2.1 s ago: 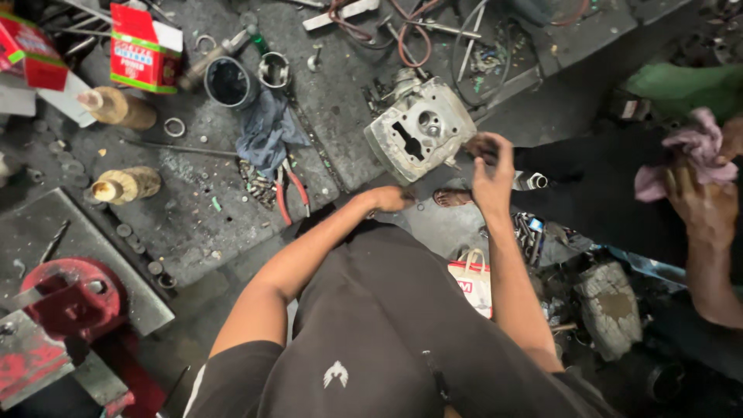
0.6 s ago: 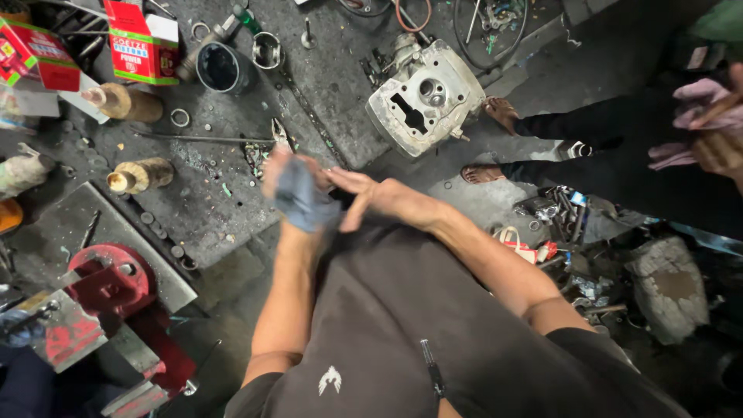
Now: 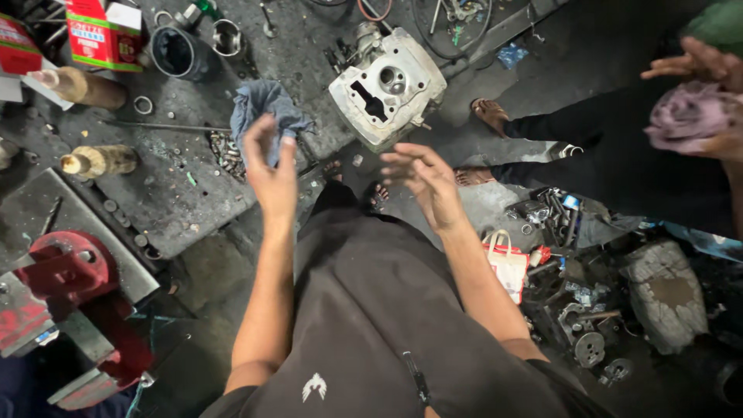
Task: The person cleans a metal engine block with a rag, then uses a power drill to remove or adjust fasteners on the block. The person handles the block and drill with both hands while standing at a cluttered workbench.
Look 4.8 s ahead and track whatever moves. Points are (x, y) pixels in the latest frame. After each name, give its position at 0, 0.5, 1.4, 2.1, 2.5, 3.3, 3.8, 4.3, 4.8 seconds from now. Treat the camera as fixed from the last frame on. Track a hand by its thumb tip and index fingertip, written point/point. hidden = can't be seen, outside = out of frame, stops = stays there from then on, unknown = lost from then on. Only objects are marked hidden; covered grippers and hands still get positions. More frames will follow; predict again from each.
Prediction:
left hand: (287, 139)/(270, 122) (362, 184)/(362, 171) (378, 162)/(382, 156) (392, 152)/(393, 147) (397, 128)/(398, 121) (403, 128)/(405, 127) (400, 122)/(405, 123) (399, 121)/(406, 124) (406, 132)/(413, 136)
right hand: (423, 163)/(402, 145) (397, 130)/(396, 130) (405, 136)/(403, 129) (450, 88)/(455, 88) (427, 116)/(422, 104) (396, 135)/(394, 127) (399, 148)/(398, 138) (398, 152)/(399, 140) (392, 138)/(395, 125)

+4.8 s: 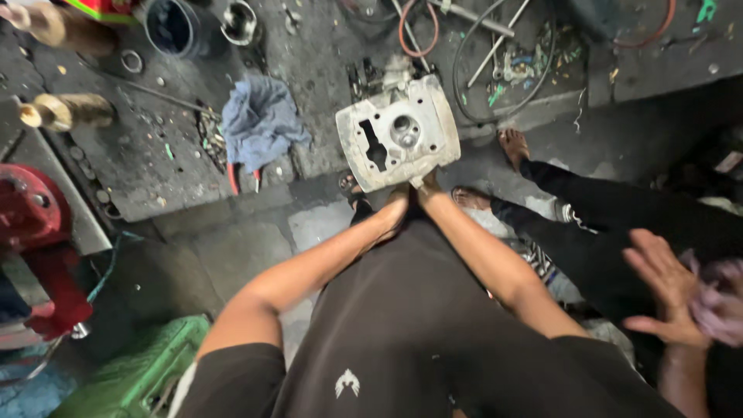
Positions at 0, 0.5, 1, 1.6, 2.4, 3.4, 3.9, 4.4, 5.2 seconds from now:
dark grey corded power drill: hidden hidden hidden outside outside (386, 349) (461, 359) (553, 403) (522, 349)
left hand: (411, 165)/(419, 167) (411, 163)/(422, 166) (409, 195)/(400, 199) (402, 166)/(376, 101) (280, 196)/(254, 162) (369, 286)/(390, 264) (445, 316)/(464, 290) (547, 396)/(560, 359) (538, 382)/(553, 371)
right hand: (397, 163)/(405, 149) (393, 160)/(404, 143) (413, 133)/(432, 113) outside outside (408, 333)/(409, 302) (449, 333)/(469, 306) (510, 338)/(530, 327) (486, 293)/(478, 274)

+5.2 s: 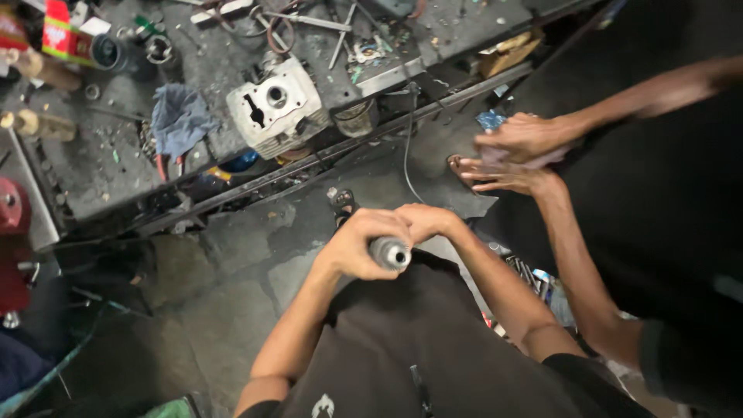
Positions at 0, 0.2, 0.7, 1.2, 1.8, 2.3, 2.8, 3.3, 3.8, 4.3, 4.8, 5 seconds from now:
dark grey corded power drill: (391, 250) (375, 217) (363, 208) (352, 209) (348, 204) (344, 201) (341, 203) (340, 203) (342, 203) stops
left hand: (398, 266)/(402, 246) (387, 223)/(381, 212) (367, 179)/(359, 181) (356, 183)/(348, 185) (354, 176)/(353, 177) (354, 179)/(347, 182) (352, 176)/(348, 180) (348, 169)/(345, 179) (348, 169)/(345, 179) (347, 172)/(345, 181) (353, 170)/(349, 177) (350, 166)/(348, 176)
right hand: (399, 250)/(391, 235) (395, 235)/(393, 223) (380, 234)/(381, 231) (363, 232)/(372, 230) (366, 229)/(376, 221) (344, 221)/(367, 215) (343, 219)/(366, 231) (348, 209)/(362, 228) stops

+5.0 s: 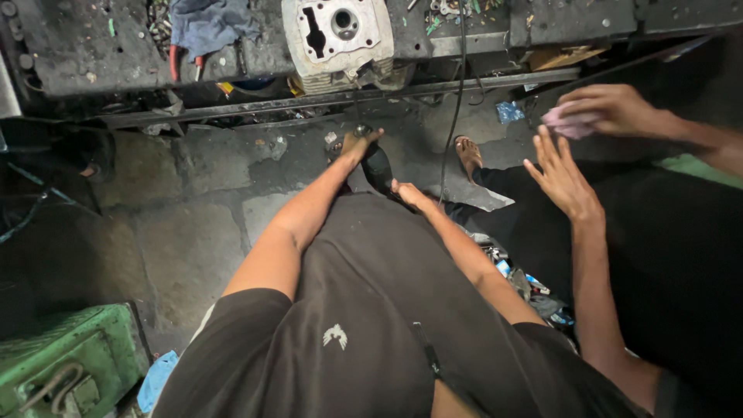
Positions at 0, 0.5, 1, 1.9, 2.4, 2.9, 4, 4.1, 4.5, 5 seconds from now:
left hand: (387, 126)/(378, 134) (386, 117)/(378, 114) (386, 151)/(382, 139) (381, 157)/(387, 143) (380, 157)/(385, 117) (378, 162)/(376, 136) (362, 81)/(369, 76) (364, 82)/(370, 76) (369, 87)/(365, 80) (370, 89)/(366, 75)
right hand: (377, 171)/(381, 191) (376, 178)/(379, 186) (381, 176)/(382, 181) (394, 184)/(396, 187) (388, 179)/(392, 183) (377, 192)/(380, 197) (389, 195)/(395, 197) (390, 192)/(393, 197) (389, 194)/(390, 194) (392, 187)/(395, 199)

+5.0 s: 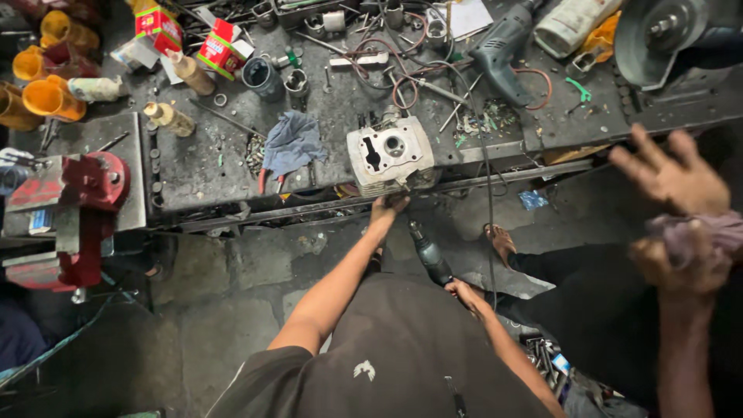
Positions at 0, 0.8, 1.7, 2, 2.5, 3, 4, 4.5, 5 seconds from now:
right hand: (436, 276)/(440, 287) (438, 280)/(436, 287) (443, 263)/(426, 286) (434, 274)/(430, 281) (431, 281)/(430, 274) stops

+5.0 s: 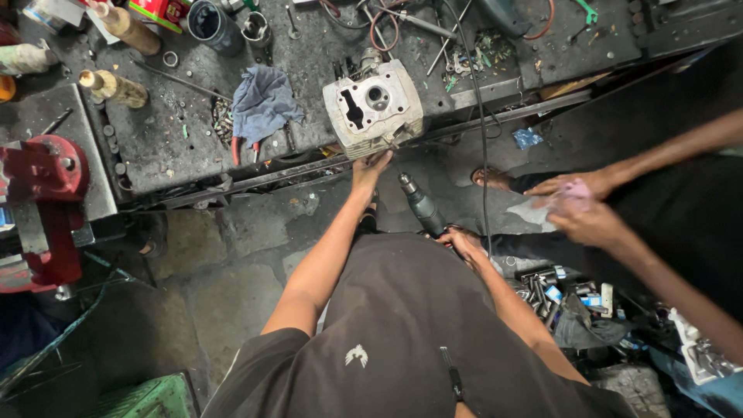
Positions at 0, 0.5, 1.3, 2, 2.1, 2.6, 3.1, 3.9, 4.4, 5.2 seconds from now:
left hand: (392, 148)/(390, 140) (393, 149)/(390, 140) (391, 147)/(389, 137) (390, 147)/(389, 138) (390, 147)/(388, 138) (390, 146)/(388, 137) (387, 150)/(382, 142) (383, 151)/(374, 141) stops

